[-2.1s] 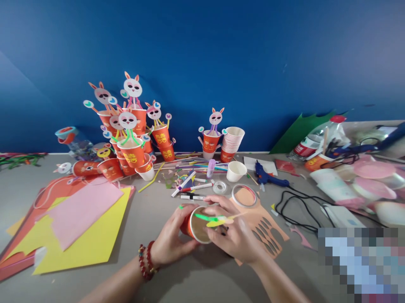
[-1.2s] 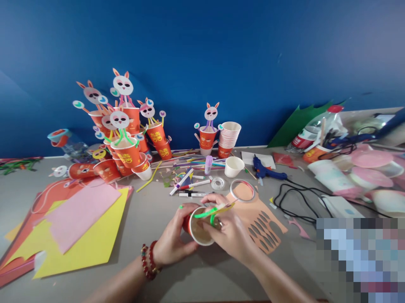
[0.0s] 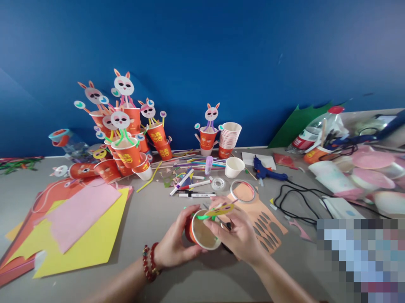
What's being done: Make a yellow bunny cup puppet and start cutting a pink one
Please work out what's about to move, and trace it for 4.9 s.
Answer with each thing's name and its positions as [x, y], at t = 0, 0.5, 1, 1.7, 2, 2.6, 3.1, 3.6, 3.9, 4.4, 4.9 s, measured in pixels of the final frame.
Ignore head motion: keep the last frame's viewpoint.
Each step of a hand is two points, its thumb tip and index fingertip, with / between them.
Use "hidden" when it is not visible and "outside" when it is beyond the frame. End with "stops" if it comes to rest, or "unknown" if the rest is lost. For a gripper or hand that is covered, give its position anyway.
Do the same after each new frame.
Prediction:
orange cup puppet with yellow bunny head and green straws: [203, 228] [202, 226] [201, 224] [202, 228] [202, 229] [180, 211] [184, 212] [201, 227] [201, 229] [201, 225] [199, 219]
left hand: [205, 251]/[198, 208] [204, 250]/[196, 207] [205, 246]/[196, 206] [206, 251]/[198, 209] [205, 251]/[196, 208] [184, 224]/[167, 195] [188, 228]/[172, 193] [204, 251]/[191, 201] [201, 256]/[192, 203] [205, 249]/[194, 206] [199, 238]/[179, 195]
right hand: [209, 219]/[206, 214] [210, 217]/[206, 214] [207, 217]/[205, 209] [205, 217]/[204, 219] [204, 218]/[203, 215] [204, 216]/[209, 227] [208, 217]/[208, 223] [206, 212]/[204, 211] [206, 211]/[204, 212] [206, 210]/[206, 207] [202, 219]/[205, 200]

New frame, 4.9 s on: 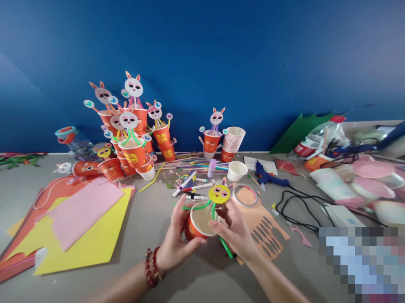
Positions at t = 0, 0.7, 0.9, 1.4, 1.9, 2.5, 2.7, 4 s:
orange cup puppet with yellow bunny head and green straws: [203, 221] [201, 221] [201, 218] [194, 214] [194, 213] [208, 228] stops
left hand: [203, 240]/[184, 196] [169, 211]/[179, 185] [198, 237]/[199, 207] [192, 227]/[192, 206] [192, 227]/[193, 206] [206, 250]/[208, 215] stops
right hand: [207, 221]/[209, 203] [206, 230]/[207, 203] [204, 232]/[206, 202] [208, 218]/[217, 224] [209, 218]/[217, 224] [212, 212]/[209, 210] [210, 213]/[209, 211] [212, 212]/[207, 208]

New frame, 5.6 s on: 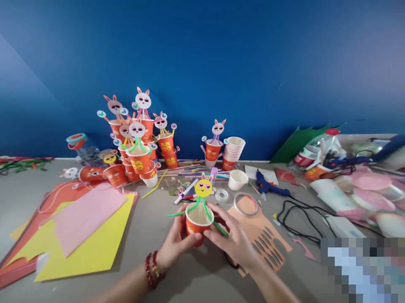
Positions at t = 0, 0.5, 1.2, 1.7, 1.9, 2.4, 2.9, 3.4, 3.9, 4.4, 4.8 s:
left hand: [198, 233]/[192, 202] [192, 228]/[190, 204] [193, 222]/[194, 206] [191, 225]/[191, 218] [200, 230]/[198, 227] [198, 229]/[201, 229] [198, 229]/[202, 231] [199, 229]/[204, 231] [201, 228]/[207, 223] [199, 227]/[205, 215] [199, 226]/[205, 217]
right hand: [206, 229]/[205, 204] [211, 224]/[207, 210] [215, 225]/[208, 218] [213, 227]/[206, 221] [212, 229]/[203, 226] [210, 232]/[201, 224] [210, 232]/[202, 227] [210, 231]/[207, 228] stops

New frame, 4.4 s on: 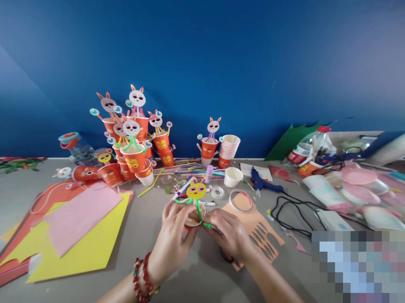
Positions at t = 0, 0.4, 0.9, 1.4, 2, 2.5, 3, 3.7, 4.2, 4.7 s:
orange cup puppet with yellow bunny head and green straws: [195, 217] [194, 217] [194, 217] [196, 218] [197, 220] [198, 219] [196, 220] [205, 224] [200, 216] [203, 224]
left hand: [194, 223]/[200, 211] [193, 223]/[200, 214] [191, 223]/[198, 212] [189, 226]/[200, 217] [190, 230]/[200, 211] [194, 227]/[199, 207] [185, 219]/[185, 196] [192, 240]/[196, 198] [191, 224]/[188, 193] [190, 234]/[193, 202]
right hand: [207, 225]/[202, 225] [207, 225]/[202, 224] [206, 224]/[203, 224] [204, 224]/[206, 227] [207, 225]/[208, 226] [209, 226]/[207, 219] [214, 227]/[210, 221] [221, 224]/[222, 217] [219, 221]/[216, 205] [241, 201]/[227, 200]

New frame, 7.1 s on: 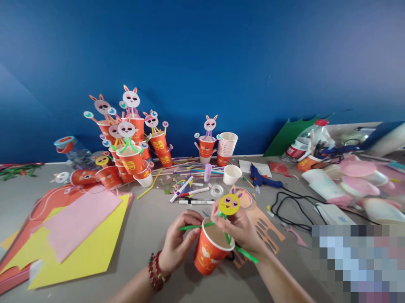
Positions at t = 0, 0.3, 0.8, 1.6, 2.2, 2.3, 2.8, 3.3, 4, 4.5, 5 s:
orange cup puppet with yellow bunny head and green straws: [215, 241] [214, 240] [218, 243] [221, 251] [221, 256] [222, 260] [221, 254] [220, 253] [217, 254] [216, 251] [214, 249]
left hand: [197, 228]/[201, 228] [198, 227]/[199, 228] [199, 235]/[206, 228] [201, 242]/[215, 231] [206, 239]/[213, 236] [208, 241]/[215, 237] [209, 244]/[216, 240] [213, 246]/[214, 243] [211, 240]/[210, 240] [212, 242]/[209, 244] [209, 239]/[208, 243]
right hand: [212, 216]/[215, 215] [212, 215]/[215, 215] [214, 213]/[216, 213] [214, 221]/[215, 220] [214, 225]/[215, 224] [214, 226]/[215, 225] [215, 229]/[215, 229] [214, 229]/[213, 229] [219, 226]/[210, 222] [219, 226]/[209, 219] [218, 227]/[209, 223]

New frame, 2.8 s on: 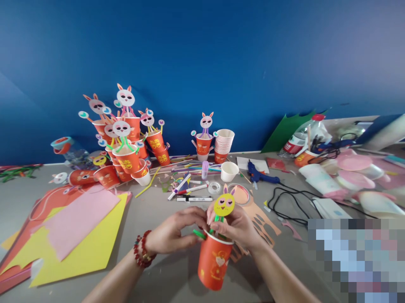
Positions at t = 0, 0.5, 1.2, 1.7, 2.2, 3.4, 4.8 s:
orange cup puppet with yellow bunny head and green straws: [216, 249] [215, 248] [212, 249] [211, 246] [209, 244] [200, 226] [185, 213]
left hand: [204, 239]/[211, 236] [208, 241]/[210, 239] [206, 236]/[206, 236] [207, 238]/[205, 240] [203, 234]/[203, 239] [197, 238]/[201, 202] [179, 225]/[179, 192]
right hand: [210, 225]/[211, 225] [209, 225]/[208, 225] [213, 222]/[205, 218] [213, 221]/[205, 216] [212, 222]/[205, 219] [210, 224]/[200, 221] [208, 209]/[209, 211]

